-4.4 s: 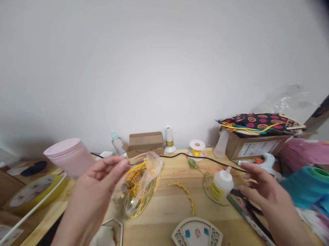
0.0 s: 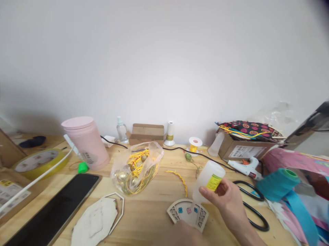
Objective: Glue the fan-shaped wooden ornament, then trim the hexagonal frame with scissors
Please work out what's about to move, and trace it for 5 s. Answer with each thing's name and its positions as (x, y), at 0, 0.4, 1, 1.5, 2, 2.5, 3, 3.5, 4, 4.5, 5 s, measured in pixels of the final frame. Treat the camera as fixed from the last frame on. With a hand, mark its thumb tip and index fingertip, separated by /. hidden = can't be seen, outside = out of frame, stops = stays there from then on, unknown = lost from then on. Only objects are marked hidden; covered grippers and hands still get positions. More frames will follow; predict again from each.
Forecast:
white glue bottle with yellow label: (209, 182) (212, 181) (206, 185) (206, 187) (212, 180) (217, 176) (222, 176) (225, 175) (227, 175) stops
left hand: (203, 219)/(211, 216) (189, 234)/outside (204, 238)/(205, 243) (198, 233)/(198, 240) (189, 231)/(187, 235) (182, 201)/(186, 206) (188, 208)/(193, 202) (187, 203)/(192, 202) (177, 233)/(193, 210) (186, 235)/(195, 208) (188, 235)/(193, 209)
right hand: (199, 188)/(203, 180) (203, 185)/(204, 178) (196, 195)/(202, 187) (196, 196)/(201, 188) (206, 182)/(206, 177) (217, 171)/(212, 171) (225, 170)/(219, 169) (228, 170)/(220, 170) (231, 169)/(224, 167) stops

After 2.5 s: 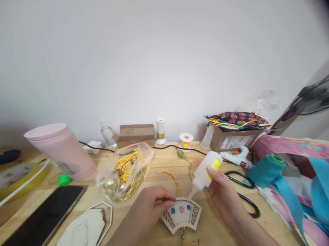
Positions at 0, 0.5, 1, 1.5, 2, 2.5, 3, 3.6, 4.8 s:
white glue bottle with yellow label: (207, 172) (211, 171) (214, 170) (215, 169) (216, 168) (217, 168) (216, 169) (209, 176) (201, 180)
left hand: (173, 202)/(177, 206) (180, 207)/(185, 200) (179, 203)/(185, 201) (171, 235)/(186, 209) (178, 237)/(187, 206) (180, 236)/(185, 208) (175, 241)/(186, 208) (182, 227)/(175, 188) (182, 219)/(177, 187)
right hand: (206, 166)/(202, 167) (214, 165)/(208, 164) (217, 164)/(209, 165) (219, 163)/(212, 161) (219, 162)/(214, 163) (220, 161)/(214, 161) (220, 161)/(214, 160) (197, 183)/(201, 173) (191, 191)/(194, 178)

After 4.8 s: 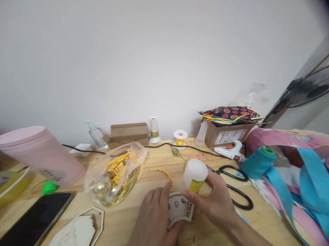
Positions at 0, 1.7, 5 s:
white glue bottle with yellow label: (194, 178) (182, 192) (198, 147)
right hand: (184, 190)/(187, 176) (171, 205)/(176, 186) (205, 165)/(205, 159)

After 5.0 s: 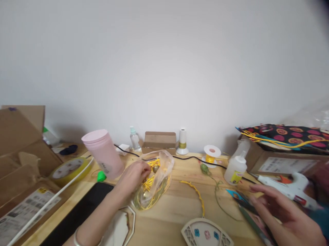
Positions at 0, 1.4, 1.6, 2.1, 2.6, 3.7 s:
left hand: (150, 171)/(150, 176) (154, 169)/(150, 171) (157, 169)/(149, 173) (152, 168)/(147, 174) (148, 156)/(146, 160) (199, 229)/(198, 236)
right hand: (250, 198)/(249, 189) (253, 200)/(248, 192) (251, 199)/(247, 191) (256, 199)/(252, 191) (259, 199)/(255, 190) (260, 202)/(257, 194)

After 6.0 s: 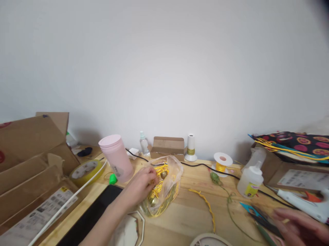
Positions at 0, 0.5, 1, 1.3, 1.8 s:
left hand: (152, 182)/(157, 186) (156, 184)/(156, 191) (155, 180)/(155, 185) (143, 165)/(141, 165) outside

